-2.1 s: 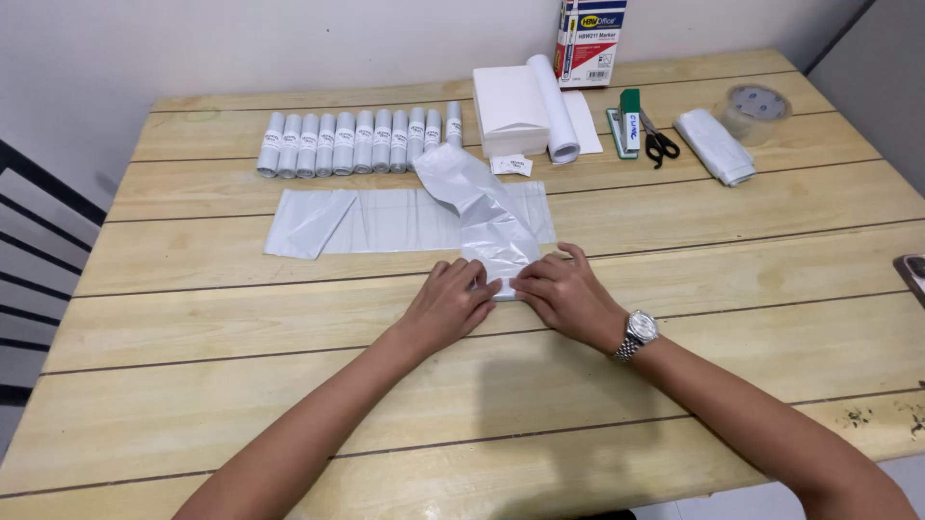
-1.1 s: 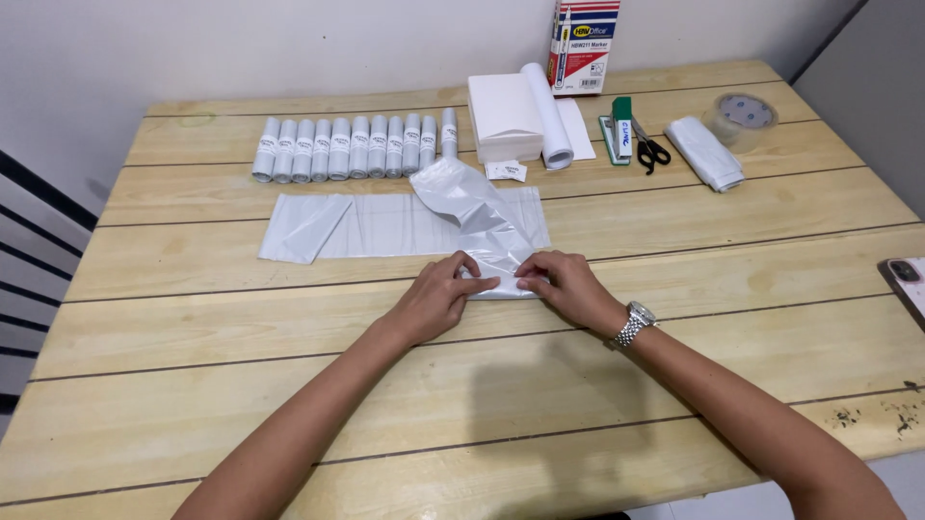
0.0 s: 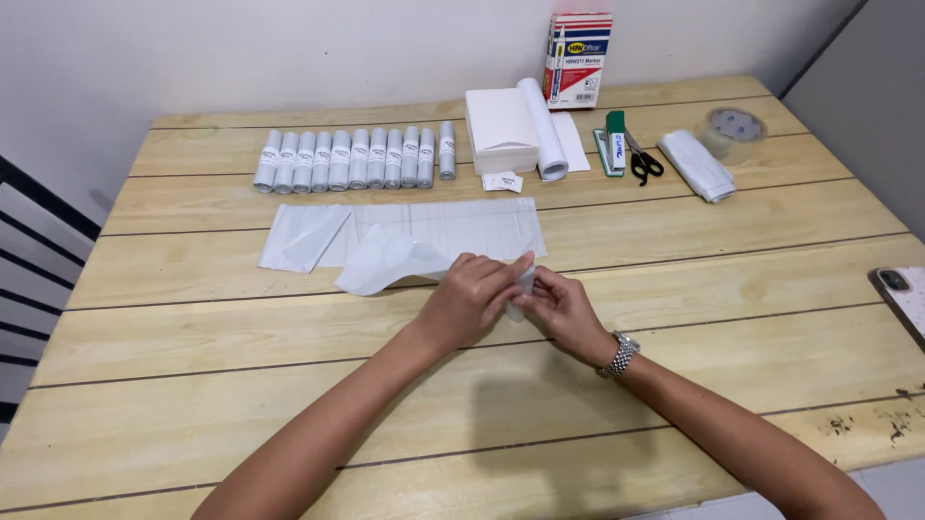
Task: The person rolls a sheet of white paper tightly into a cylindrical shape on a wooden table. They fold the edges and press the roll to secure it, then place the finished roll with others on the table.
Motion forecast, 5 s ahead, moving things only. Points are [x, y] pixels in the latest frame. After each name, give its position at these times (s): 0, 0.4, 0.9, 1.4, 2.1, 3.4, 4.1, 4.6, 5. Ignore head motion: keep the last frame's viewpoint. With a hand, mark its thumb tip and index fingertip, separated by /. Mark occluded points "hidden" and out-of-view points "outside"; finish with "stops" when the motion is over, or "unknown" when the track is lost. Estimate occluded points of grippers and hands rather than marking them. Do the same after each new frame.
white plastic sheet roll: [470, 274] [494, 294] [511, 318] [521, 324] [513, 320] [510, 338] [536, 322] [536, 299] [504, 269]
left hand: [523, 288]/[527, 269] [505, 274]/[491, 233] [530, 292]/[521, 256] [535, 295]/[530, 281] [531, 294]/[527, 291] [528, 305]/[522, 286] [518, 320]/[516, 321] [488, 265]/[488, 250] [504, 200]/[512, 220]
right hand: [517, 301]/[511, 283] [523, 374]/[522, 236] [529, 394]/[508, 260] [545, 395]/[522, 262] [524, 369]/[515, 256] [534, 310]/[541, 313] [572, 303]/[542, 314] [556, 272]/[535, 279] [522, 279]/[527, 268]

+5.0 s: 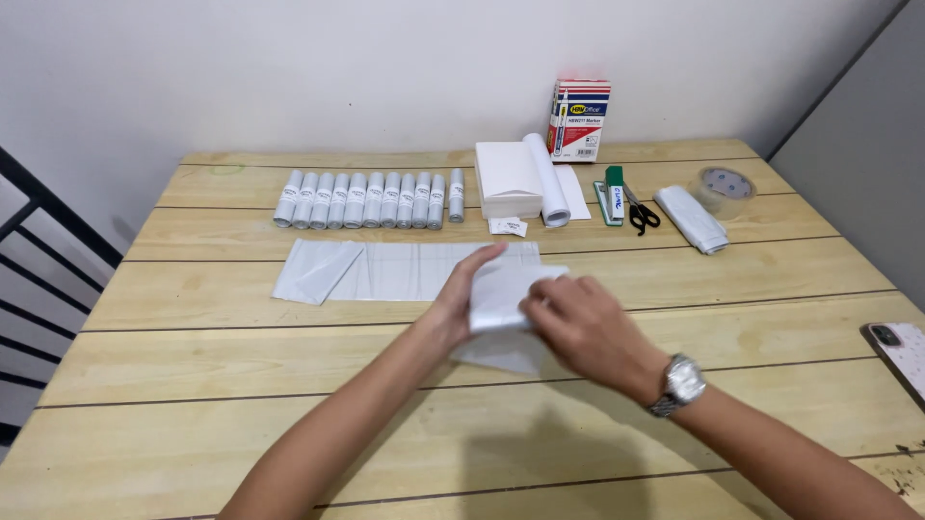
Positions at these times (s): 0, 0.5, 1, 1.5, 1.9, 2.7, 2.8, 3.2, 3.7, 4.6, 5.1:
left hand: [511, 246]/[517, 264] [495, 223]/[478, 225] [481, 194]/[464, 181] [501, 367]/[502, 355] [497, 382]/[494, 367] [485, 368]/[502, 364] [485, 370]/[501, 371] [497, 381]/[498, 365] [486, 374]/[500, 354] [490, 372]/[494, 358] [478, 357]/[499, 352]
right hand: [526, 320]/[531, 310] [502, 369]/[509, 357] [514, 377]/[511, 368] [513, 380]/[511, 368] [519, 381]/[518, 366] [539, 360]/[529, 341] [537, 362]/[528, 338] [520, 378]/[524, 369] [536, 363]/[532, 360] [533, 366]/[533, 360] [536, 351]/[530, 345]

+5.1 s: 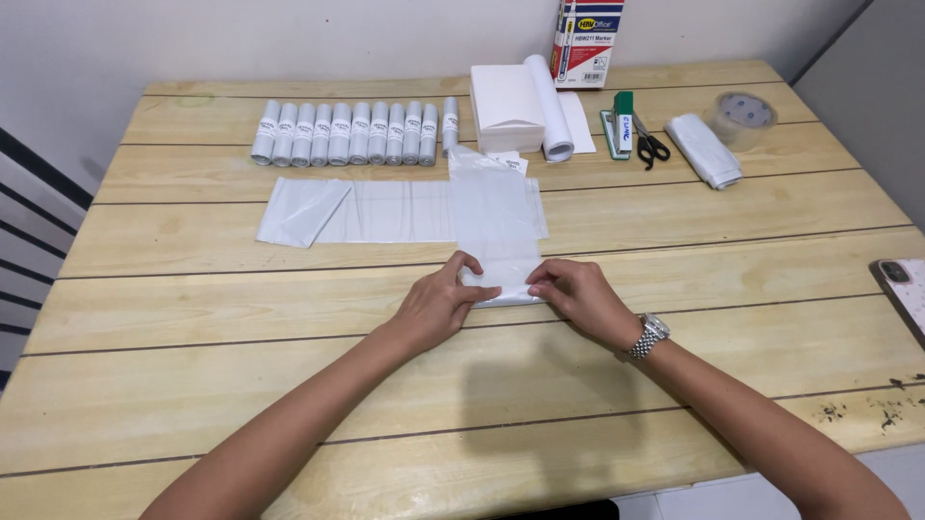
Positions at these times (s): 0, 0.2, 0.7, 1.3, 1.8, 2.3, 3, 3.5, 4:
left hand: [473, 300]/[495, 294] [493, 316]/[498, 296] [488, 302]/[491, 291] [491, 319]/[498, 299] [485, 303]/[492, 291] [473, 307]/[492, 298] [482, 302]/[487, 287] [474, 301]/[493, 288] [487, 303]/[491, 290]
right hand: [533, 293]/[528, 286] [506, 310]/[507, 302] [524, 298]/[527, 292] [523, 294]/[523, 292] [528, 298]/[533, 293] [532, 295]/[529, 288] [530, 296]/[534, 291] [523, 292]/[523, 287] [512, 300]/[515, 292]

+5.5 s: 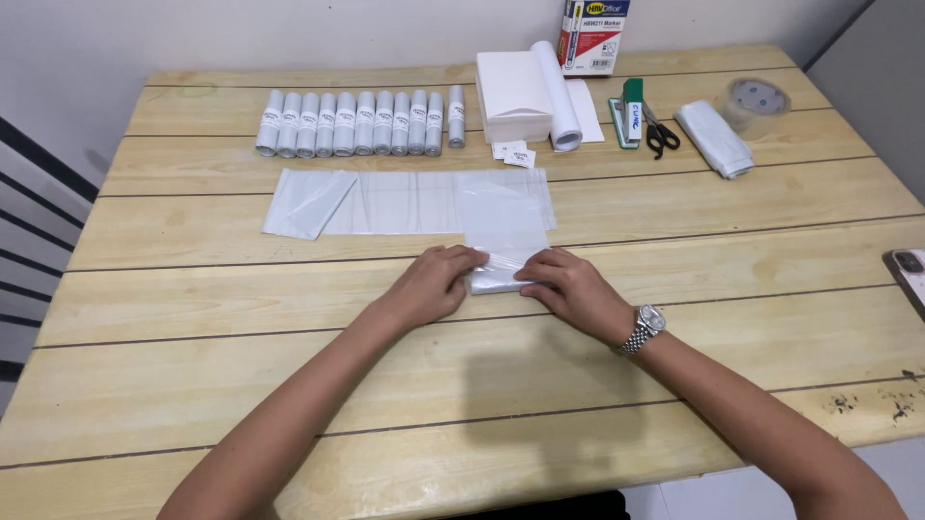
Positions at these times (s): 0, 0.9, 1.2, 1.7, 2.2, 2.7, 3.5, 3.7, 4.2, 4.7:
left hand: [457, 281]/[487, 262] [464, 286]/[487, 272] [492, 296]/[506, 274] [495, 295]/[506, 276] [494, 295]/[504, 276] [504, 297]/[503, 282] [502, 293]/[503, 279] [489, 291]/[491, 280] [484, 289]/[504, 273] [499, 290]/[493, 280]
right hand: [521, 290]/[519, 281] [533, 292]/[523, 279] [535, 294]/[525, 276] [557, 326]/[558, 265] [546, 317]/[538, 264] [526, 293]/[532, 286] [512, 294]/[513, 289] [532, 285]/[534, 280] [535, 284]/[533, 276] [523, 288]/[526, 281]

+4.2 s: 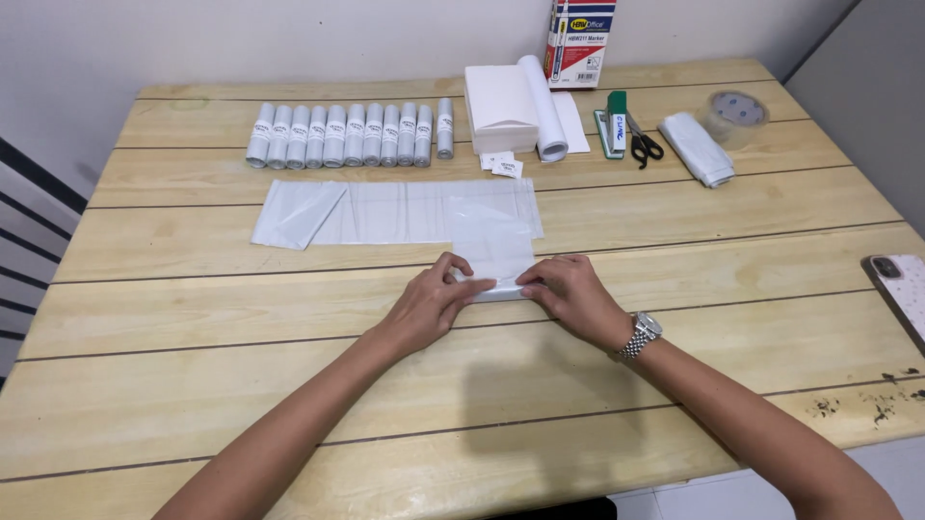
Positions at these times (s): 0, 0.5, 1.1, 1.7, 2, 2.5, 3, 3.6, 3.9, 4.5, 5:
white plastic sheet roll: [493, 259] [491, 257] [491, 261] [492, 260] [492, 261] [493, 269] [489, 264] [517, 269] [525, 278] [536, 288] [512, 318]
left hand: [472, 298]/[491, 282] [486, 299]/[481, 289] [469, 300]/[485, 293] [484, 296]/[482, 287] [480, 295]/[480, 283] [461, 298]/[483, 288] [475, 294]/[476, 279] [534, 328]/[522, 215] [539, 333]/[529, 214] [554, 357]/[542, 202] [543, 287]/[540, 270]
right hand: [521, 293]/[520, 285] [510, 296]/[513, 290] [520, 292]/[520, 286] [510, 292]/[512, 288] [524, 286]/[524, 283] [521, 285]/[521, 281] [508, 294]/[508, 280] [510, 278]/[504, 263] [512, 282]/[504, 270] [533, 356]/[534, 218] [536, 378]/[527, 231]

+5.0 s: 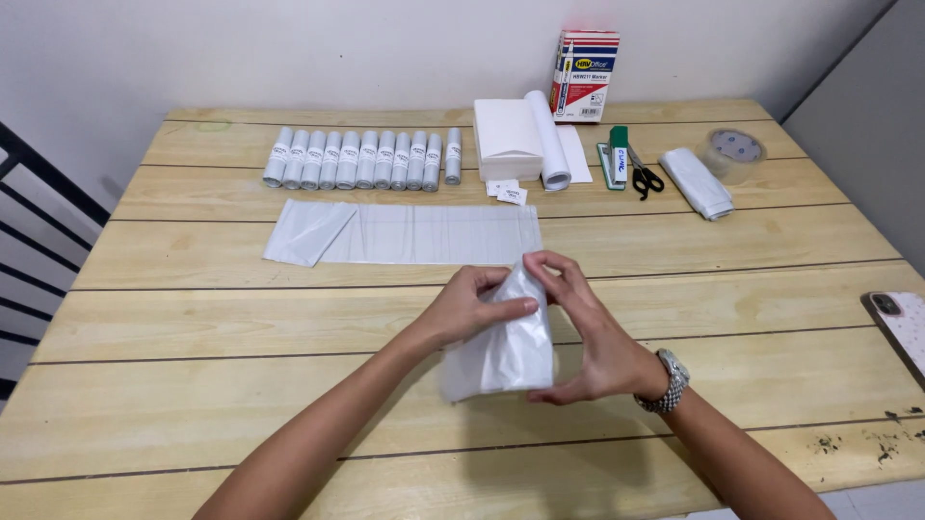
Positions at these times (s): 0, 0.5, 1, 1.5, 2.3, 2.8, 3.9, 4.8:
white plastic sheet roll: [509, 341] [501, 341] [505, 343] [499, 350] [528, 268] [575, 269] [568, 252] [568, 324]
left hand: [539, 312]/[537, 296] [532, 309]/[531, 298] [533, 314]/[535, 306] [523, 328]/[521, 324] [471, 256]/[466, 203] [610, 314]/[626, 235] [510, 254]/[520, 185] [542, 270]/[563, 265]
right hand: [530, 402]/[524, 258] [526, 396]/[519, 259] [525, 407]/[518, 269] [529, 413]/[516, 276] [542, 337]/[562, 218] [557, 327]/[605, 208] [567, 331]/[717, 199] [571, 398]/[600, 219]

